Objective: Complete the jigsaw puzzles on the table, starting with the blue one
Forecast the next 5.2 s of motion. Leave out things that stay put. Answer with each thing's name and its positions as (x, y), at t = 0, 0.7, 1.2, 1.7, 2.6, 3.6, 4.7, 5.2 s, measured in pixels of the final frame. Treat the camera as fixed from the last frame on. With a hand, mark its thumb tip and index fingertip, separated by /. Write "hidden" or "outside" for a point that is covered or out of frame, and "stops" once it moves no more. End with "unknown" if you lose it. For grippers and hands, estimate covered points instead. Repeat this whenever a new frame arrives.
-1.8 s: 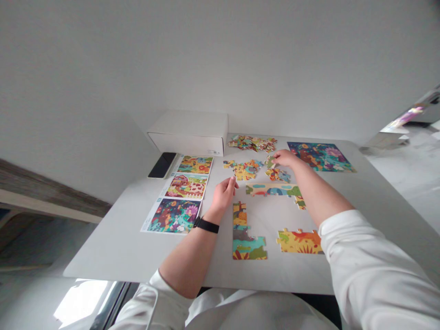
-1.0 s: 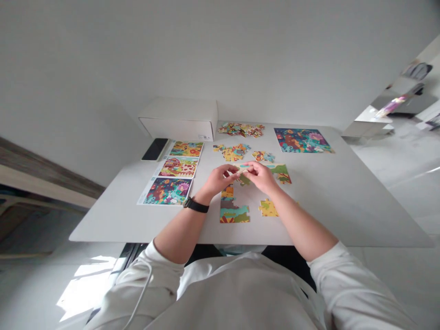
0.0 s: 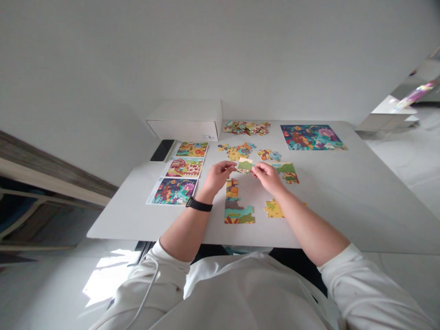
green treetop corner puzzle piece: (244, 166) (239, 166) stops
L-shaped teal and orange puzzle section: (235, 209) (235, 209) (235, 209) (235, 209) (235, 209) (233, 209) (233, 198) (233, 196)
left hand: (235, 167)/(235, 166) (234, 172)/(235, 163) (229, 172)/(233, 167) (231, 173)/(235, 169) (224, 169)/(225, 167) (228, 195)/(226, 183) (231, 179)/(228, 175) (232, 178)/(235, 171)
right hand: (251, 168)/(252, 173) (253, 165)/(253, 169) (250, 167)/(245, 165) (246, 172)/(239, 170) (244, 174)/(239, 169) (245, 225)/(240, 205) (245, 212)/(238, 199) (244, 210)/(238, 198)

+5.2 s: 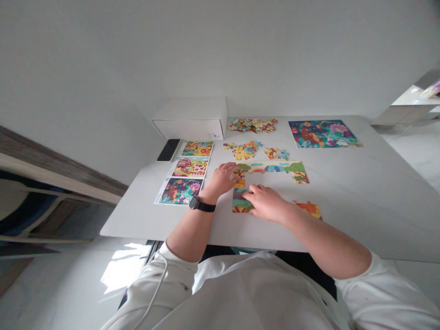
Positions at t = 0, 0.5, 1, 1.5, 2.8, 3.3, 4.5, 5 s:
left hand: (238, 177)/(241, 170) (240, 178)/(242, 172) (241, 180)/(242, 169) (237, 170)/(239, 166) (233, 162)/(234, 170) (234, 163)/(234, 172) (232, 165)/(231, 156) (233, 166)/(232, 158)
right hand: (251, 211)/(244, 198) (250, 211)/(244, 198) (250, 211)/(243, 198) (259, 183)/(254, 174) (266, 149)/(263, 142) (255, 151)/(251, 140) (253, 150)/(249, 145) (245, 151)/(247, 147)

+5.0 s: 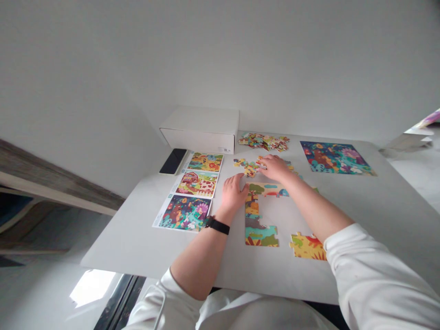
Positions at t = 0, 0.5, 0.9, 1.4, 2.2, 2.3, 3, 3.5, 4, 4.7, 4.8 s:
left hand: (245, 186)/(244, 176) (245, 186)/(244, 176) (245, 186)/(246, 175) (244, 187)/(244, 178) (245, 187)/(244, 177) (244, 187)/(242, 176) (249, 178)/(249, 167) (271, 173)/(270, 163) (267, 174)/(267, 160) (267, 168)/(269, 158) (270, 167)/(272, 158)
right hand: (257, 169)/(259, 164) (251, 170)/(252, 167) (258, 160)/(254, 159) (251, 172)/(250, 163) (259, 168)/(253, 165) (259, 168)/(252, 165) (296, 173)/(291, 169) (298, 173)/(292, 169) (295, 179)/(292, 171) (302, 167)/(302, 166) (302, 166)/(302, 165)

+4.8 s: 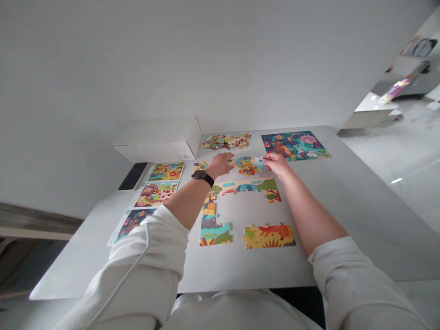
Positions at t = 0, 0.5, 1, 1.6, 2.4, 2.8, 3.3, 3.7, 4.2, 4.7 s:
light blue puzzle piece: (258, 162) (267, 161) hidden hidden hidden hidden hidden hidden hidden (272, 172)
left hand: (232, 167)/(234, 157) (232, 168)/(233, 157) (239, 169)/(238, 161) (233, 177)/(234, 162) (230, 168)/(233, 160) (222, 171)/(224, 160) (229, 170)/(230, 162) (236, 176)/(237, 167) (236, 176)/(236, 168) (235, 176)/(236, 163)
right hand: (260, 160)/(260, 159) (266, 161)/(263, 158) (251, 175)/(251, 167) (252, 175)/(252, 165) (267, 161)/(263, 161) (267, 162)/(263, 162) (268, 162)/(264, 162) (268, 162)/(264, 162) (268, 162)/(264, 162) (269, 153)/(265, 151)

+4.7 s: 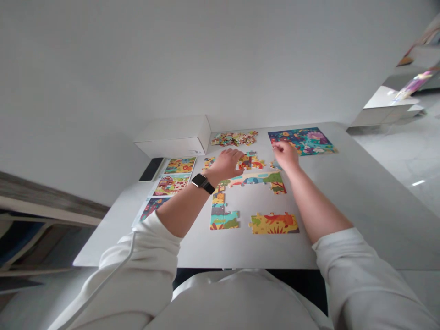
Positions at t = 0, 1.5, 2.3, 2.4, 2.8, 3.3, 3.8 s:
yellow puzzle section with orange animal: (274, 224) (282, 217) stops
yellow-orange edge puzzle piece: (276, 147) (285, 196) (283, 196) stops
left hand: (242, 169)/(243, 158) (279, 229)/(282, 220) (279, 225)/(281, 216) (279, 224)/(281, 215) (278, 222)/(284, 213) (278, 224)/(284, 215) (278, 223)/(285, 211)
right hand: (275, 148)/(271, 147) (290, 200)/(289, 194) (287, 200)/(283, 194) (287, 200)/(282, 193) (287, 200)/(281, 194) stops

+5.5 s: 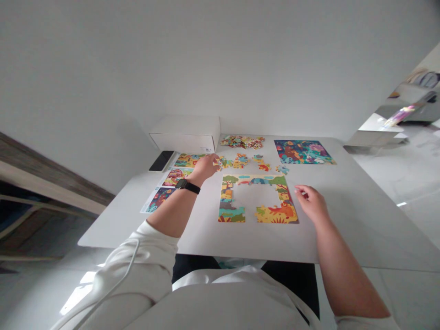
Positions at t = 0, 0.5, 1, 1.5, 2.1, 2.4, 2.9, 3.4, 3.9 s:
green and yellow edge puzzle piece: (225, 163) (225, 163) (225, 166) (243, 173) (247, 191) (251, 188) (251, 189) (250, 194) (252, 202)
left hand: (217, 166)/(218, 160) (224, 168)/(230, 159) (225, 162)/(225, 159) (240, 166)/(235, 170) (245, 185)/(240, 190) (248, 189)/(243, 192) (247, 190)/(242, 195) (246, 191)/(242, 196) (234, 185)/(234, 182)
right hand: (296, 191)/(294, 189) (297, 186)/(294, 188) (296, 188)/(293, 188) (293, 186)/(290, 183) (249, 196)/(252, 194) (256, 191)/(258, 191) (256, 191)/(258, 188) (255, 199)/(250, 191) (257, 207)/(251, 202)

